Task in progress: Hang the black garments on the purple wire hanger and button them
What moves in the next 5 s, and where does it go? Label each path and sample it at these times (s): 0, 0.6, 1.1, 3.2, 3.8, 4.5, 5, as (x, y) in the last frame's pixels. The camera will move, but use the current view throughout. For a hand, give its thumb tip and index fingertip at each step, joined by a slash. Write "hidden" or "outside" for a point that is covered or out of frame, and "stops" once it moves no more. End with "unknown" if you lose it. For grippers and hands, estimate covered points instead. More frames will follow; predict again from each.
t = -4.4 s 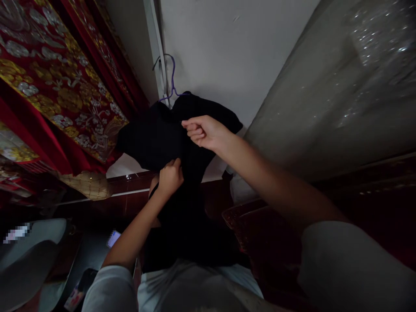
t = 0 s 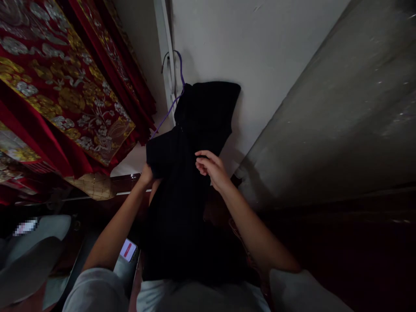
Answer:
black garment: (183, 169) (183, 164) (181, 179) (188, 185) (173, 175) (168, 181) (170, 186)
left hand: (159, 159)/(156, 165) (143, 162)/(146, 165) (160, 176)/(162, 179) (169, 192)/(165, 187) (141, 164)/(136, 170) (150, 160)/(140, 150) (157, 154)/(147, 147)
right hand: (196, 158)/(195, 155) (179, 166)/(183, 145) (187, 194)/(190, 195) (226, 142)/(241, 143) unknown

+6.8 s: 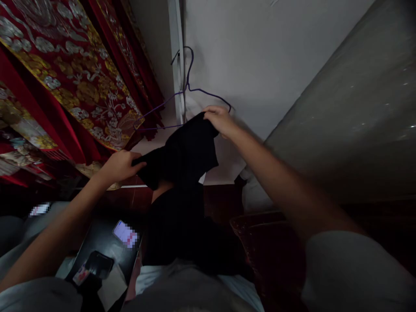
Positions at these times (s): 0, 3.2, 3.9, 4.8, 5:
black garment: (183, 160) (207, 141) (178, 173) (199, 151) (195, 155)
purple wire hanger: (187, 106) (172, 59) (157, 124) (185, 98) (185, 98)
left hand: (145, 162)/(136, 166) (166, 79)/(175, 79) (130, 125)/(124, 113) (189, 181)/(185, 189) (191, 191)/(189, 188)
right hand: (203, 115)/(197, 118) (244, 126)/(229, 118) (222, 109)/(217, 123) (276, 96)/(280, 97) (214, 164)/(214, 166)

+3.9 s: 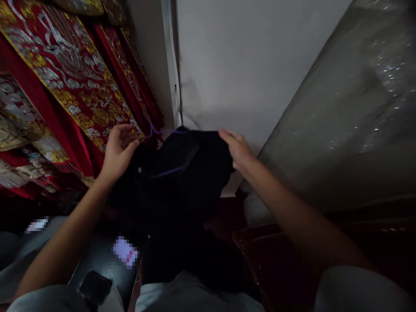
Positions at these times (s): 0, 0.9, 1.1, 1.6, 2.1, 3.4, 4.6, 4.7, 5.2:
black garment: (179, 182) (198, 162) (194, 166) (193, 166) (191, 168) (193, 167) (198, 172) stops
purple wire hanger: (159, 139) (183, 117) stops
left hand: (137, 139)/(133, 130) (189, 190)/(186, 198) (191, 200)/(190, 197) (191, 199)/(190, 192) (194, 200)/(196, 200) (196, 198)/(195, 197) (205, 139)/(202, 146) (206, 139)/(204, 146) (205, 141)/(206, 148)
right hand: (214, 127)/(212, 137) (259, 116)/(262, 117) (212, 174)/(212, 175) (191, 193)/(192, 193) (202, 157)/(205, 152) (211, 135)/(212, 139) (209, 131)/(217, 133) (208, 132)/(216, 134) (211, 130)/(218, 137)

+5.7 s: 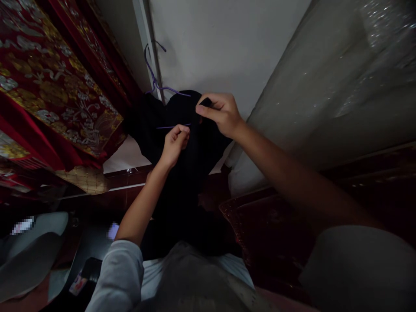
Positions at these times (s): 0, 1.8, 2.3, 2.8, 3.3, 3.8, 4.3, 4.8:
black garment: (183, 158) (183, 146) (175, 151) (174, 150) (183, 151) (173, 155) (173, 160) (167, 176)
left hand: (191, 126)/(187, 137) (171, 163)/(171, 159) (179, 183)/(181, 183) (180, 187)/(183, 184) (191, 193)/(196, 191) (192, 236)/(183, 206) (135, 240)/(142, 224) (132, 255)/(138, 226)

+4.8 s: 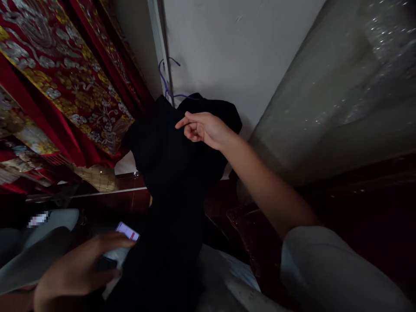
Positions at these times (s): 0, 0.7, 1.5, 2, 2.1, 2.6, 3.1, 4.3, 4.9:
black garment: (177, 173) (182, 174) (174, 171) (185, 165) (187, 165) (190, 166) (188, 169) (174, 187) (175, 183)
left hand: (148, 234)/(153, 212) (178, 121)/(182, 120) (138, 102)/(144, 109) unknown
right hand: (182, 107)/(179, 127) (175, 120)/(181, 136) (182, 138)/(184, 148) (193, 164)/(194, 176) (198, 165)/(198, 177) (191, 168)/(187, 181) (188, 174)/(189, 186) (192, 161)/(188, 147) (196, 155)/(205, 154)

